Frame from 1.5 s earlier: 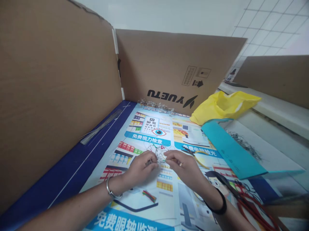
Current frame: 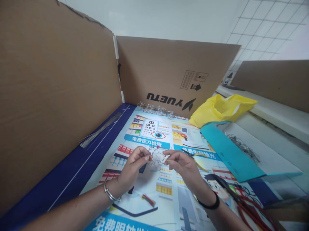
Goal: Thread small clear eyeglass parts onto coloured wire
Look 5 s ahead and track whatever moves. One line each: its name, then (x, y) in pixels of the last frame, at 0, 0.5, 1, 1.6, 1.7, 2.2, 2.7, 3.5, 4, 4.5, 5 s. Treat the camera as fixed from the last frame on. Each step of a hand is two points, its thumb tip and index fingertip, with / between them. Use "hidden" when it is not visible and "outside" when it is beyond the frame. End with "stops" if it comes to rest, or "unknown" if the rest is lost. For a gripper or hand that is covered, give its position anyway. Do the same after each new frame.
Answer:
coloured wire assembly with small clear parts: (158, 157) (159, 155) (160, 154) (159, 156) (159, 156) (157, 155) (158, 155) (160, 151) (155, 149) (162, 152) (165, 154)
left hand: (149, 157)/(148, 157) (149, 156)/(149, 149) (145, 158)/(153, 150) (151, 162)/(152, 157) (149, 159)/(150, 157) (143, 157)/(148, 158) (151, 155)/(149, 155) (154, 147)/(153, 140) (153, 150)/(153, 142) (160, 156)/(158, 147) (165, 161)/(162, 150)
right hand: (169, 161)/(171, 165) (173, 159)/(174, 163) (171, 163)/(171, 165) (167, 170)/(165, 173) (166, 171)/(164, 175) (169, 168)/(167, 171) (171, 162)/(168, 165) (172, 160)/(169, 163) (159, 173)/(160, 182) (166, 161)/(170, 158) (170, 158)/(171, 156)

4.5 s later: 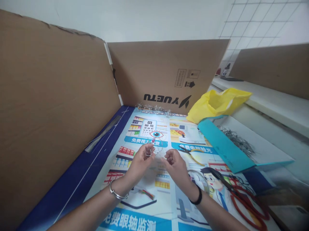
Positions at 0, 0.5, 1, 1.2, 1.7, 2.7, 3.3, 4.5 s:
left hand: (156, 155)/(154, 146) (159, 159)/(157, 150) (155, 157)/(155, 148) (155, 157)/(155, 149) (159, 159)/(157, 151) stops
right hand: (162, 159)/(166, 155) (165, 156)/(166, 154) (166, 156)/(166, 151) (166, 156)/(167, 152) (169, 155)/(171, 148) (174, 150)/(172, 145) (173, 149)/(171, 150) (171, 153)/(169, 150)

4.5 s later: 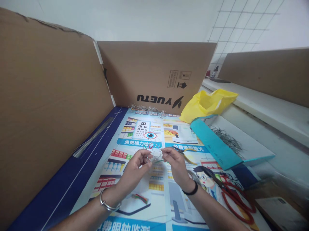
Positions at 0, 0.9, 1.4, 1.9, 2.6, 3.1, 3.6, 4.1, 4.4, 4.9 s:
left hand: (152, 163)/(151, 154) (151, 161)/(149, 152) (148, 157)/(148, 150) (150, 159)/(148, 151) (150, 165)/(152, 156) (152, 167)/(154, 158) (153, 165)/(153, 157) (153, 165)/(152, 156) (155, 168)/(156, 161) (155, 166)/(154, 157)
right hand: (164, 154)/(162, 151) (163, 154)/(162, 151) (160, 157)/(162, 147) (164, 152)/(164, 152) (163, 154)/(162, 150) (165, 156)/(162, 159) (159, 159)/(158, 154) (160, 157)/(167, 147) (160, 157)/(162, 150) (161, 160)/(160, 150)

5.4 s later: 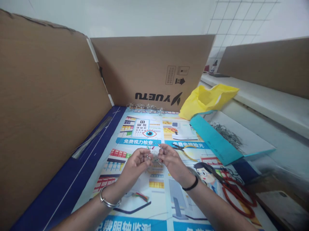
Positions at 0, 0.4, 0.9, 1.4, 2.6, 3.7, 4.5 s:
left hand: (151, 160)/(150, 152) (151, 160)/(149, 152) (150, 159)/(149, 152) (151, 161)/(150, 153) (148, 157)/(146, 150) (151, 171)/(157, 162) (153, 175)/(160, 168)
right hand: (161, 157)/(161, 146) (163, 155)/(162, 146) (166, 150)/(162, 145) (166, 151)/(163, 147) (159, 153)/(161, 150) (161, 153)/(160, 153) (160, 156)/(161, 153)

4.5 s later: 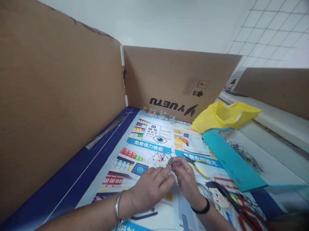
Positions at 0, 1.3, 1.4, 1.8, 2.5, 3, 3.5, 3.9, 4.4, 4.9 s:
left hand: (165, 183)/(173, 178) (159, 174)/(166, 163) (159, 174)/(165, 161) (162, 167)/(161, 156) (155, 161)/(157, 154) (153, 158)/(157, 154) (152, 158)/(158, 154) (152, 158)/(158, 155) (152, 158)/(157, 152) (154, 160)/(158, 156)

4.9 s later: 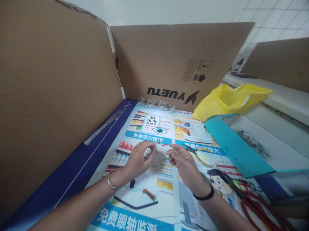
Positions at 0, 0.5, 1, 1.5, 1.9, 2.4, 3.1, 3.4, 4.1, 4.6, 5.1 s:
left hand: (152, 152)/(156, 148) (151, 154)/(156, 148) (152, 155)/(157, 152) (152, 152)/(157, 153) (152, 153)/(157, 155) (152, 154)/(157, 155) (153, 154)/(157, 154) (153, 153)/(157, 154) (152, 154)/(158, 156) (151, 155)/(162, 155) (157, 155)/(166, 154)
right hand: (172, 152)/(171, 147) (174, 153)/(172, 145) (175, 152)/(173, 146) (172, 151)/(170, 147) (173, 151)/(171, 147) (173, 153)/(172, 147) (173, 153)/(171, 147) (173, 153)/(172, 148) (171, 155)/(167, 152) (170, 157)/(169, 151) (168, 157)/(167, 152)

